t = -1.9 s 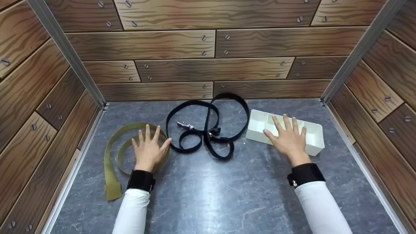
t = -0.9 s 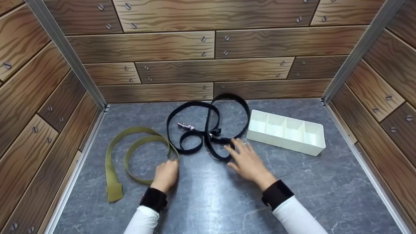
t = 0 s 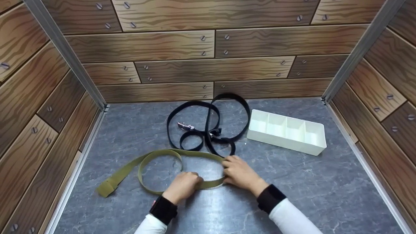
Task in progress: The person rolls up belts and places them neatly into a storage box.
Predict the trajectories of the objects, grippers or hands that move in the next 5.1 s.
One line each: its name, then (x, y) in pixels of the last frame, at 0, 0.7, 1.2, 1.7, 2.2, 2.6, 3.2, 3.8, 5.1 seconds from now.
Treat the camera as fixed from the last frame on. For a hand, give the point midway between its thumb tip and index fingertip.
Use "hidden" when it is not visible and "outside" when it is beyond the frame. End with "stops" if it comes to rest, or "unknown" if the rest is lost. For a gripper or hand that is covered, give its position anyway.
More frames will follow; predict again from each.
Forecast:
olive green canvas belt: (166, 162) (224, 166) (226, 168) (230, 167) (230, 167) (229, 164) (229, 164) (228, 164) (231, 162)
left hand: (203, 186) (200, 185) (209, 173) (215, 162) (209, 170) (209, 182) (216, 181) (216, 181) (204, 176)
right hand: (230, 181) (271, 174) (251, 188) (221, 196) (229, 186) (226, 183) (224, 181) (225, 182) (250, 165)

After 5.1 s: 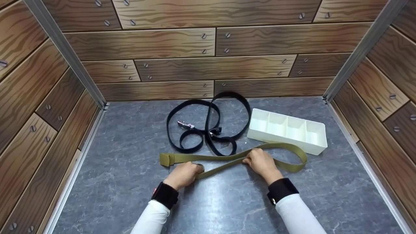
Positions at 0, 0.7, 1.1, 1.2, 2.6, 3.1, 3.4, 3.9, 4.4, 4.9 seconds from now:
left hand: (204, 175) (210, 178) (214, 180) (215, 180) (210, 173) (206, 174) stops
right hand: (251, 164) (232, 167) (218, 174) (218, 175) (217, 177) stops

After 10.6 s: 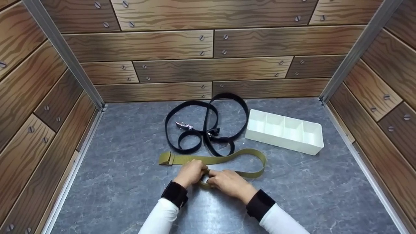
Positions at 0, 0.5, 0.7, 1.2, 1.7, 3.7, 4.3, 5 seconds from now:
olive green canvas belt: (216, 162) (215, 162) (213, 162) (212, 163) (210, 163) (207, 172) (226, 183) (228, 185)
left hand: (212, 174) (207, 174) (211, 174) (207, 176) (206, 173) (200, 175) (195, 174) (198, 167)
right hand: (217, 187) (218, 184) (217, 186) (217, 185) (216, 182) (252, 179) (278, 176) (248, 184)

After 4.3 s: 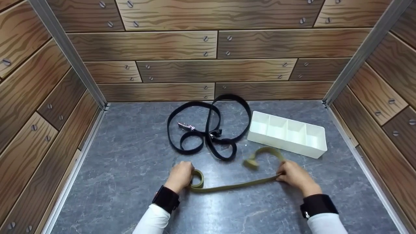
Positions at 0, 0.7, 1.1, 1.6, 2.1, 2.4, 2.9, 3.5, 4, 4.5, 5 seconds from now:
olive green canvas belt: (228, 185) (229, 187) (233, 182) (236, 173) (235, 168) (234, 167) (233, 166) (231, 166) (230, 167) (229, 168) (227, 169)
left hand: (197, 175) (199, 169) (202, 170) (212, 176) (208, 175) stops
right hand: (280, 179) (249, 186) (218, 187) (219, 187) (219, 183) stops

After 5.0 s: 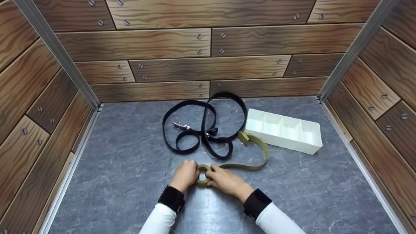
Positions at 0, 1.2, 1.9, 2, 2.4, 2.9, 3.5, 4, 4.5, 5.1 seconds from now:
olive green canvas belt: (224, 168) (222, 170) (221, 169) (221, 169) (220, 169) (218, 170) (215, 171) (213, 170) stops
right hand: (214, 183) (213, 184) (214, 182) (213, 182) (214, 183) (213, 184) (213, 185) (214, 184) (214, 188) (214, 192)

